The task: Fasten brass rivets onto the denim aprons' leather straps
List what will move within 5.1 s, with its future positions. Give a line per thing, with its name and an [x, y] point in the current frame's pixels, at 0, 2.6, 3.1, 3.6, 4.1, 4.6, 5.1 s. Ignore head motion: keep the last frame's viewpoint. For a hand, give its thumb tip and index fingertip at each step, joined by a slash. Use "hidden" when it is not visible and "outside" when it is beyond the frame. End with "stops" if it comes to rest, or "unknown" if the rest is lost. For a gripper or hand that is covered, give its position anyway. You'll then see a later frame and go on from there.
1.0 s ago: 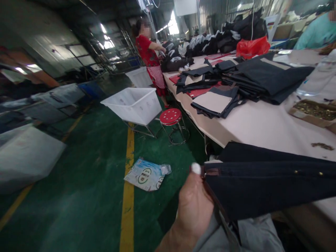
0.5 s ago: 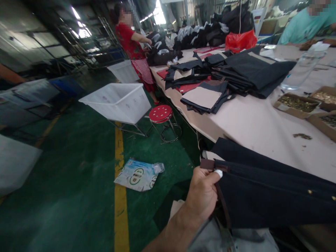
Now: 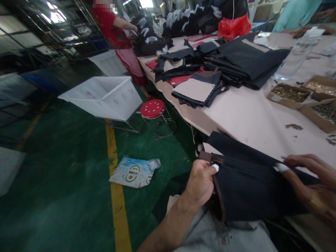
dark denim apron with brown leather strap: [255, 178] [250, 164] [254, 172] [259, 183] [255, 192] [252, 194] [252, 193]
small brass rivet: hidden [296, 122] [274, 136] [252, 150] [228, 165] [224, 170] [225, 168]
left hand: [226, 169]/[226, 163] [222, 163]/[217, 161] unknown
right hand: [288, 173]/[287, 163] [291, 124]/[292, 119] [289, 132]/[295, 138] [286, 139]/[291, 140] [236, 169]/[234, 168] [231, 172]/[227, 173] [232, 170]/[231, 172]

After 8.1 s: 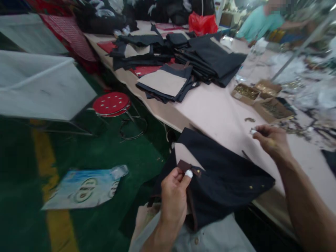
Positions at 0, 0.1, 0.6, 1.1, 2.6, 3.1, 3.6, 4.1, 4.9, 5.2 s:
dark denim apron with brown leather strap: [218, 176] [218, 171] [220, 168] [221, 168] [217, 184] [220, 178] [222, 177] [223, 178] stops
small brass rivet: hidden hidden hidden [250, 118] [216, 164] [196, 186] [196, 183] hidden hidden [198, 185]
left hand: [195, 172]/[192, 168] [195, 171]/[190, 165] [194, 170]/[188, 164] [194, 170]/[188, 160] [194, 177]/[193, 180] [193, 178]/[191, 185] [193, 179]/[193, 185] [193, 178]/[194, 184] [194, 178]/[194, 185] [195, 179]/[192, 187]
right hand: [252, 134]/[253, 133] [257, 131]/[257, 131] [254, 119]/[253, 120] [251, 120]/[250, 120] [222, 164]/[222, 163] [202, 186]/[200, 185] [201, 181]/[203, 185] [205, 187]/[199, 186] [203, 187]/[200, 185] [205, 185]/[204, 186]

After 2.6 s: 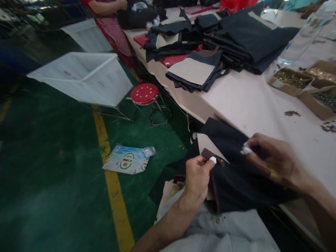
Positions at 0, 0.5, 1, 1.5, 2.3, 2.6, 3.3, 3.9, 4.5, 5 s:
dark denim apron with brown leather strap: [242, 172] [247, 166] [249, 165] [250, 166] [249, 166] [249, 167] [250, 169] [250, 170] [253, 170] [253, 170]
small brass rivet: [242, 152] [219, 169] [220, 167] hidden hidden [222, 168] [222, 173] [225, 177] [224, 173] [224, 171]
left hand: [217, 161]/[216, 163] [217, 161]/[214, 167] [217, 162]/[216, 168] [218, 161]/[217, 167] [219, 161]/[218, 167] [220, 162]/[216, 169] [222, 166]/[217, 161] [222, 167]/[217, 159] [223, 163]/[218, 160] [223, 166]/[218, 161]
right hand: [250, 153]/[250, 152] [225, 170]/[223, 169] [225, 166]/[227, 169] [229, 171]/[223, 169] [227, 171]/[224, 169] [230, 169]/[229, 170] [228, 175]/[227, 173] [233, 179]/[232, 180] [231, 174]/[230, 174] [230, 170]/[231, 173]

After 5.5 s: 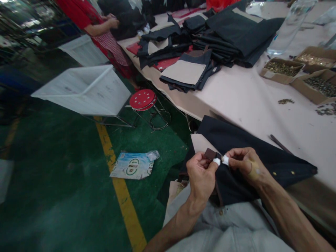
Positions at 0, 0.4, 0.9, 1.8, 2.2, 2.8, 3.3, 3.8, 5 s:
dark denim apron with brown leather strap: [246, 160] [246, 160] [246, 160] [243, 152] [239, 150] [243, 150] [245, 152] stops
small brass rivet: [222, 160] [222, 161] [223, 162] [219, 160] [216, 157] [226, 154] [225, 155] [227, 156] [221, 162]
left hand: [219, 162]/[215, 158] [219, 162]/[215, 158] [221, 163]/[217, 160] [218, 157]/[215, 156] [215, 151]/[211, 153] [217, 154]/[214, 153] [222, 154]/[215, 149] [216, 151]/[213, 151] [220, 153]/[214, 153]
right hand: [225, 163]/[226, 163] [226, 163]/[227, 164] [226, 164]/[228, 165] [224, 159]/[223, 162] [223, 157]/[222, 158] [229, 153]/[230, 155] [229, 156]/[229, 157] [231, 157]/[231, 157] [226, 162]/[225, 164]

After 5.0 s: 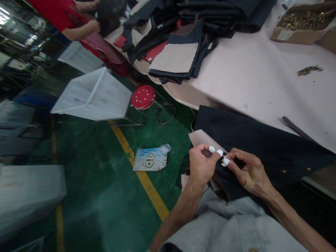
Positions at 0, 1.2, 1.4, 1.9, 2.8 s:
small brass rivet: [223, 163] [228, 157] [228, 157] [227, 162] [232, 159]
left hand: [221, 152]/[215, 153] [226, 160]/[216, 150] [226, 159]/[217, 152] [224, 161]/[217, 154] [223, 158]/[218, 156]
right hand: [229, 162]/[227, 165] [232, 157]/[232, 158] [233, 158]/[232, 159] [234, 161]/[231, 163] [236, 160]/[235, 160]

